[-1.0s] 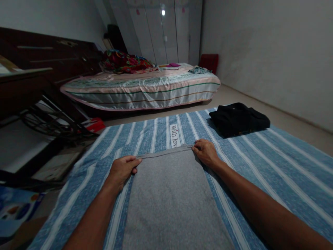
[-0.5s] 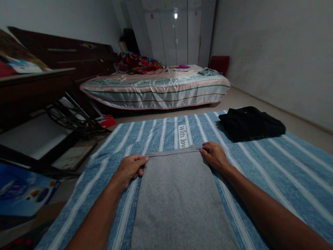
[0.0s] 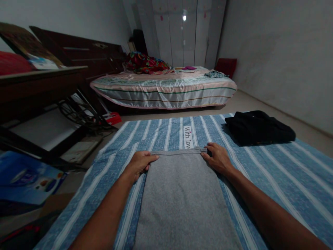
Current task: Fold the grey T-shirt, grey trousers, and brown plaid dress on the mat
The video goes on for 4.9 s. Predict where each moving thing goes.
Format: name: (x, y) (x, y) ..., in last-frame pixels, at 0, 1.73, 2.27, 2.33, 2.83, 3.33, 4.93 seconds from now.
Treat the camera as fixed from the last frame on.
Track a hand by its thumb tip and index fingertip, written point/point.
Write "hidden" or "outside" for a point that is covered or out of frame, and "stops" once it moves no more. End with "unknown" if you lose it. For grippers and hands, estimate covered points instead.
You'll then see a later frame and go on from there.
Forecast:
grey T-shirt: (185, 201) (200, 235) outside outside outside outside outside
left hand: (160, 156)/(155, 159) outside outside outside outside outside outside

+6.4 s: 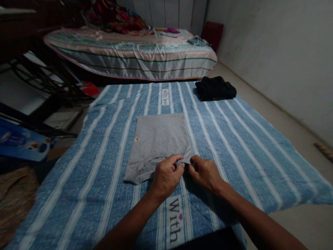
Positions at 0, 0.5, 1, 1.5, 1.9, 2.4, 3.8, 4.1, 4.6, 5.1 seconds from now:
grey T-shirt: (160, 144) (161, 144) (161, 144) (161, 145) (162, 145) (163, 149) (164, 151) stops
left hand: (182, 164)/(184, 159) (184, 168)/(189, 164) (189, 175)/(193, 174) (191, 177)/(193, 177) (186, 159)/(188, 155) (137, 166)/(141, 165) (128, 183)/(133, 184) (120, 182)/(125, 188) (118, 184)/(124, 189) (119, 182)/(124, 179)
right hand: (190, 166)/(190, 165) (197, 167)/(198, 169) (199, 172)/(199, 174) (192, 161)/(199, 168) (191, 165)/(201, 170) (190, 170)/(202, 174) stops

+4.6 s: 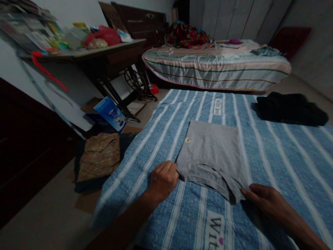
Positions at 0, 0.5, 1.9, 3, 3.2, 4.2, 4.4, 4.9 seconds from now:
left hand: (171, 166)/(174, 172) (171, 165)/(175, 164) (179, 147)/(182, 144) (194, 158)/(193, 144) (194, 159)/(194, 145) (194, 159)/(193, 145) (193, 159)/(193, 145) (190, 151)/(191, 143)
right hand: (239, 189)/(254, 201) (238, 188)/(253, 200) (246, 164)/(248, 170) (238, 156)/(240, 161) (237, 152)/(241, 161) (237, 153)/(239, 160) (238, 155)/(238, 159) (239, 163)/(238, 165)

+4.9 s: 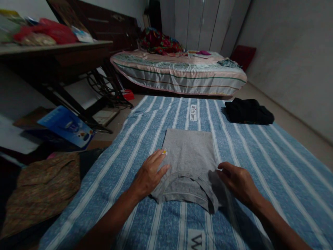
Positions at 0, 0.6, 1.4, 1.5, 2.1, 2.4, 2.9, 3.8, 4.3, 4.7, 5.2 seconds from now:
grey T-shirt: (187, 165) (188, 163) (189, 164) (189, 164) (189, 160) (188, 158) (212, 154) (191, 183) (190, 187) (190, 186) (191, 183)
left hand: (169, 167)/(169, 157) (183, 171)/(181, 159) (150, 200)/(169, 190) (151, 200)/(169, 190) (162, 196)/(170, 181) (159, 186)/(169, 178) (140, 120)/(149, 117) (171, 140)/(172, 141) (174, 142)/(172, 142) (172, 143)/(173, 141) (171, 143)/(171, 143)
right hand: (217, 171)/(217, 173) (201, 177)/(204, 161) (219, 201)/(206, 190) (220, 199)/(207, 190) (220, 180)/(211, 184) (220, 176)/(212, 182) (282, 129)/(260, 139) (215, 147)/(211, 147) (209, 149)/(207, 145) (209, 147)/(210, 145) (218, 150)/(218, 149)

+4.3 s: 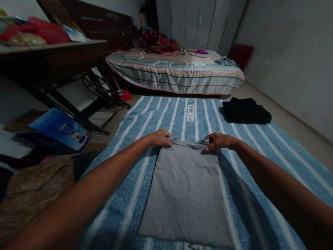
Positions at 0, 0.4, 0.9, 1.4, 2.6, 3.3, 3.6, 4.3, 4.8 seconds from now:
grey T-shirt: (187, 191) (187, 191) (188, 187) (189, 208) (190, 210) (187, 215) (189, 214) (196, 233) (190, 218)
left hand: (170, 145)/(169, 144) (169, 145)/(169, 144) (167, 146)/(167, 146) (150, 227)/(158, 231) (143, 235)/(156, 228) (149, 223)/(146, 221) (154, 224)/(145, 231) (157, 231)/(153, 228) (153, 208)/(145, 186)
right hand: (207, 151)/(204, 147) (206, 149)/(207, 147) (216, 153)/(215, 152) (237, 235)/(224, 234) outside/(221, 245) (228, 208)/(223, 196) (230, 206)/(224, 191) (171, 213)/(155, 211) (162, 202)/(157, 199)

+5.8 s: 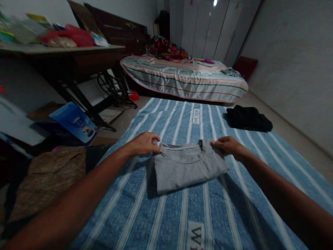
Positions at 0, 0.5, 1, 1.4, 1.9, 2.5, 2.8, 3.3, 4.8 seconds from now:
left hand: (163, 150)/(161, 146) (182, 178)/(182, 163) (182, 177)/(179, 161) (181, 169)/(174, 155) (183, 175)/(179, 161) (160, 153)/(162, 151) (158, 153)/(161, 155) (157, 154)/(161, 156) (176, 161)/(174, 150)
right hand: (210, 143)/(217, 149) (199, 172)/(200, 160) (200, 167)/(205, 154) (195, 161)/(201, 149) (204, 162)/(204, 154) (173, 150)/(170, 150) (171, 151)/(164, 149) (171, 148)/(168, 148) (199, 179)/(200, 165)

